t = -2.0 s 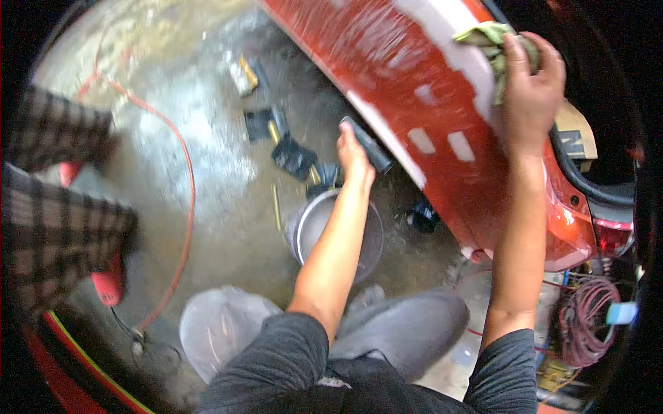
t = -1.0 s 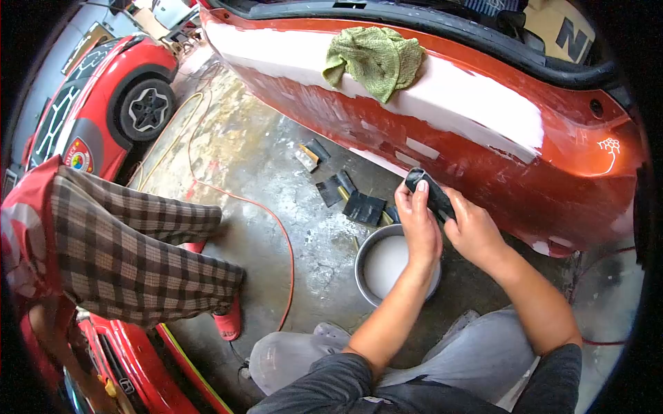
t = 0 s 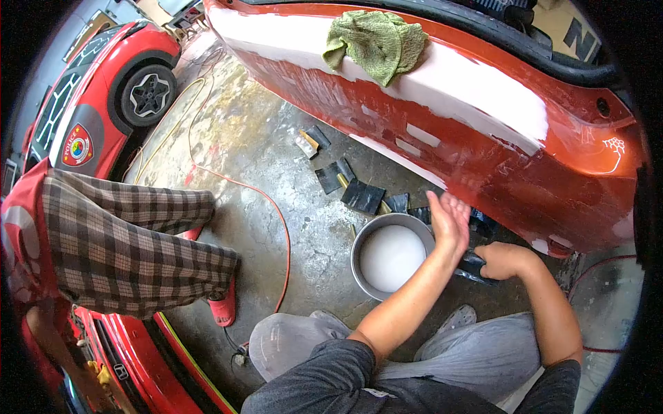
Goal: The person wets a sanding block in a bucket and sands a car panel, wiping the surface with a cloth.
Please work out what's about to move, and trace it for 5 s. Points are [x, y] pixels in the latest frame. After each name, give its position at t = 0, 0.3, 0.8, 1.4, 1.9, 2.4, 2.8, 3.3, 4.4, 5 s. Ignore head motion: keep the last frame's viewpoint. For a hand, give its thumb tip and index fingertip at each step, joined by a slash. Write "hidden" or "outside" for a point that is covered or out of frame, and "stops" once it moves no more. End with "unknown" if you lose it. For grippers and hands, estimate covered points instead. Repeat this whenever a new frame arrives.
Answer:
black sanding block wrapped in sandpaper: [474, 267] [477, 268] [486, 276] [480, 273] [471, 272] [476, 270] [476, 271] [476, 272] [338, 157] [324, 127]
green cloth: [376, 45] [376, 45] [376, 45] [376, 45] [376, 45] [376, 45] [376, 45] [376, 45] [376, 45] [323, 24]
left hand: [425, 190]/[453, 182] [422, 195]/[445, 188] [455, 201]/[442, 188] [455, 198]/[435, 186] [474, 203]/[443, 196] [484, 206]/[461, 202] [417, 165]/[406, 169] [310, 108]/[315, 111] [325, 147]/[326, 147] [300, 125]/[309, 119]
right hand: [486, 272]/[482, 261] [488, 273]/[481, 260] [491, 277]/[488, 268] [487, 275]/[485, 267] [488, 282]/[487, 270] [486, 258]/[482, 238] [478, 274]/[473, 258] [488, 274]/[484, 264] [317, 95]/[283, 63] [291, 44]/[296, 28]

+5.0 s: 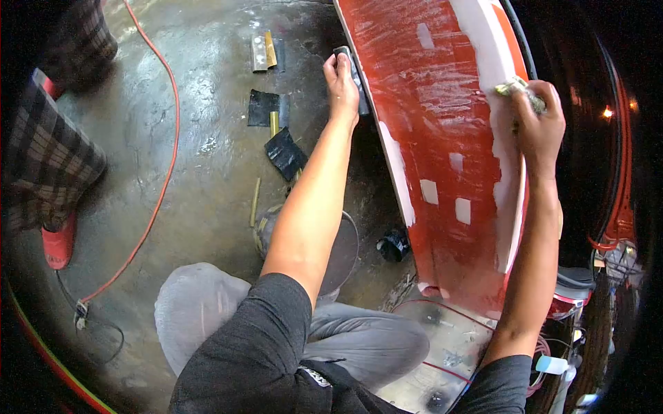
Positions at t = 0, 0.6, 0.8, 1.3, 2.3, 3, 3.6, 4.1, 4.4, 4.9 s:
black sanding block wrapped in sandpaper: [353, 81] [381, 144] [382, 154] [379, 149] [469, 186] [481, 200] [462, 174] [381, 136] [382, 130] [332, 103]
green cloth: [521, 96] [525, 96] [525, 94] [538, 122] [373, 278] [373, 278] [373, 278] [373, 278] [346, 284] [317, 289]
left hand: [339, 55]/[340, 54] [387, 146]/[367, 133] [382, 144]/[363, 135] [374, 134]/[343, 112] [465, 160]/[469, 156] [474, 184]/[479, 175] [461, 158]/[463, 138] [393, 106]/[364, 89] [386, 101]/[359, 78] [315, 59]/[309, 61]
right hand: [514, 82]/[526, 84] [518, 89]/[526, 90] [517, 91]/[521, 89] [526, 113]/[538, 107] [441, 210]/[496, 186] [450, 217]/[506, 202] [452, 209]/[494, 184] [352, 233]/[361, 210] [292, 262]/[287, 237] [296, 274]/[300, 268]

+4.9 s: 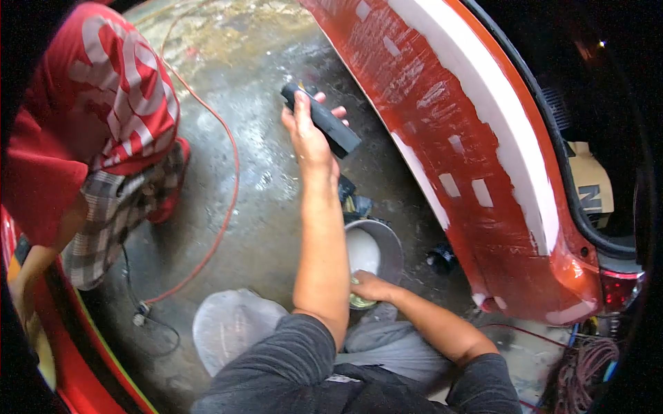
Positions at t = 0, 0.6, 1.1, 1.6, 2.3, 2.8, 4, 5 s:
black sanding block wrapped in sandpaper: [323, 121] [346, 136] [363, 108] [396, 151] [359, 83] [359, 80] [395, 142] [361, 86]
green cloth: [359, 297] [358, 306] [477, 136] [469, 31] [471, 29] [469, 30] [470, 28] [482, 28]
left hand: [295, 94]/[302, 96] [323, 115]/[340, 121] [347, 87]/[356, 92] [396, 141]/[384, 135] [342, 65]/[345, 71] [342, 60]/[342, 67] [394, 134]/[378, 129] [352, 73]/[346, 72]
right hand: [344, 287]/[351, 283] [338, 295]/[335, 281] [501, 134]/[497, 107] [487, 13]/[480, 6] [495, 18]/[486, 11] [495, 20]/[482, 11] [495, 31]/[487, 8] [509, 34]/[499, 15]

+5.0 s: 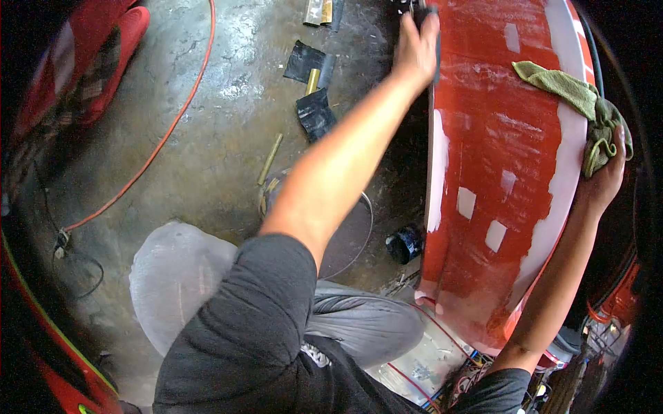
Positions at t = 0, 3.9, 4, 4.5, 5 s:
black sanding block wrapped in sandpaper: [431, 39] [434, 50] [429, 37] [430, 21] [426, 139]
left hand: [437, 22]/[419, 13] [430, 16]/[419, 13] [432, 3]/outside outside [420, 115]/[417, 117]
right hand: [608, 140]/[612, 120] [618, 151]/[611, 129] [618, 148]/[610, 127] [616, 146]/[608, 125] [612, 137]/[608, 119]

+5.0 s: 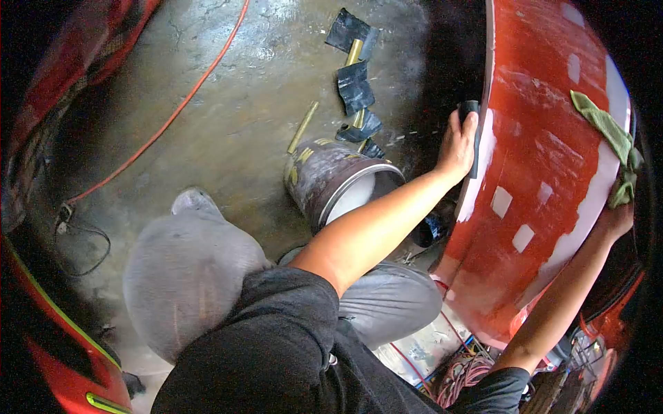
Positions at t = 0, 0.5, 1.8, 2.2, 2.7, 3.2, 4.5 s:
black sanding block wrapped in sandpaper: [471, 132] [445, 48] [434, 244] [455, 253] [461, 251] [456, 255] [494, 296]
green cloth: [623, 153] [510, 239] [438, 271] stops
left hand: [472, 110]/[463, 109] [440, 2]/[429, 3] [510, 47]/[507, 43] [498, 137]/[475, 95] [507, 131]/[489, 92] unknown
right hand: [634, 180]/[633, 162] [520, 251]/[536, 234] [419, 262]/[452, 232] [438, 270]/[472, 240] [443, 269]/[477, 239] [439, 272]/[473, 243] [487, 308]/[495, 270]

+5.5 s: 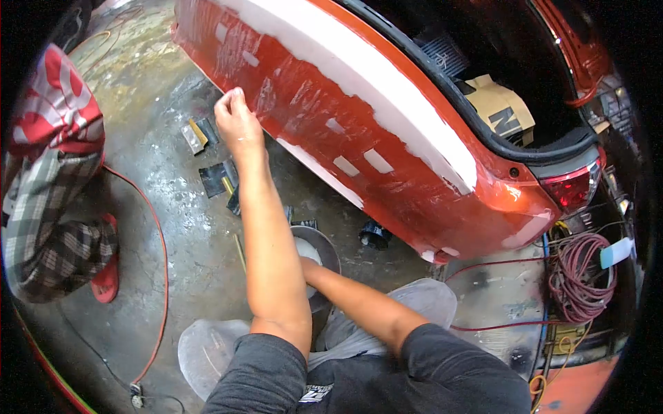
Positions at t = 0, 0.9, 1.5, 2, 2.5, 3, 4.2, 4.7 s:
black sanding block wrapped in sandpaper: hidden [445, 178] [377, 101] [466, 193] [441, 163] [407, 134] [438, 154] [410, 125]
left hand: [240, 90]/[239, 94] [265, 114]/[267, 114] [267, 115]/[265, 114] [263, 114]/[265, 112] [263, 114]/[267, 113] [262, 114]/[267, 109] [258, 88]/[240, 84] [481, 250]/[488, 216]
right hand: [279, 271]/[279, 266] [455, 187]/[429, 172] [402, 123]/[368, 112] [470, 203]/[450, 188] [456, 179]/[433, 165] [432, 164]/[406, 147] [451, 182]/[431, 164] [422, 144]/[398, 126]

